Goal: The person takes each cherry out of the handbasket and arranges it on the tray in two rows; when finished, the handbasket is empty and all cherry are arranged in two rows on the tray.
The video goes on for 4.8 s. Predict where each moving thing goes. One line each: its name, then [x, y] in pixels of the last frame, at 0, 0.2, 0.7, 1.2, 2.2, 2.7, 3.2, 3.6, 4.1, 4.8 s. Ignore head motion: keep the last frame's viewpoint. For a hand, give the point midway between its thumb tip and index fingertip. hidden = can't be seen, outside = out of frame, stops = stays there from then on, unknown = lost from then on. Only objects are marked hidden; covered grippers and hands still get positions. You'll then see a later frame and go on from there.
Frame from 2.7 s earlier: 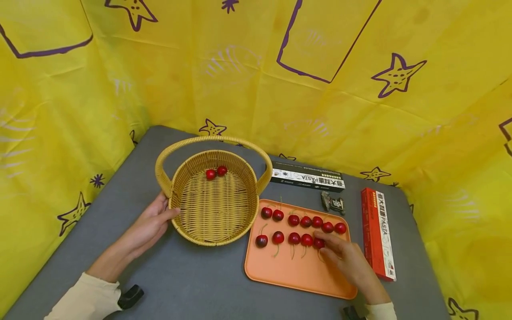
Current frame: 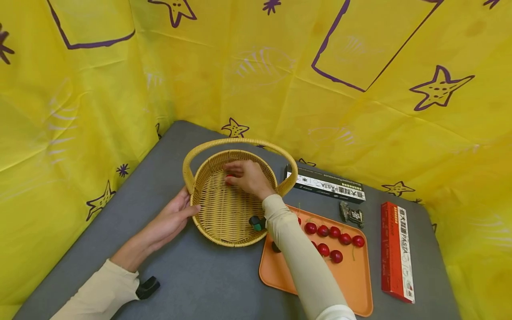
red cherry: [230, 177] [229, 177] [228, 179] [218, 175] [356, 246] [352, 254] [350, 258] stops
right hand: [221, 174] [222, 177] [221, 179] [212, 175] [353, 246] [351, 257] [347, 260] [349, 259] [346, 243] [241, 175]

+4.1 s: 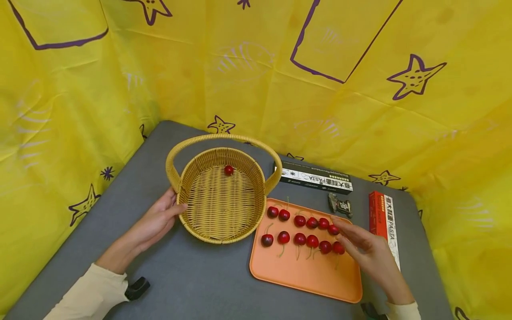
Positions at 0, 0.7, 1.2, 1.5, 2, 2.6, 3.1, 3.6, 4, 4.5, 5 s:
red cherry: [229, 170] [229, 170] [227, 171] [226, 172] [224, 173] [218, 165] [213, 182] [317, 198] [350, 229] [356, 248] [351, 248]
right hand: [332, 232] [224, 171] [215, 160] [216, 165] [220, 171] [213, 165] [212, 182] [316, 199] [351, 230] [355, 248] [350, 249]

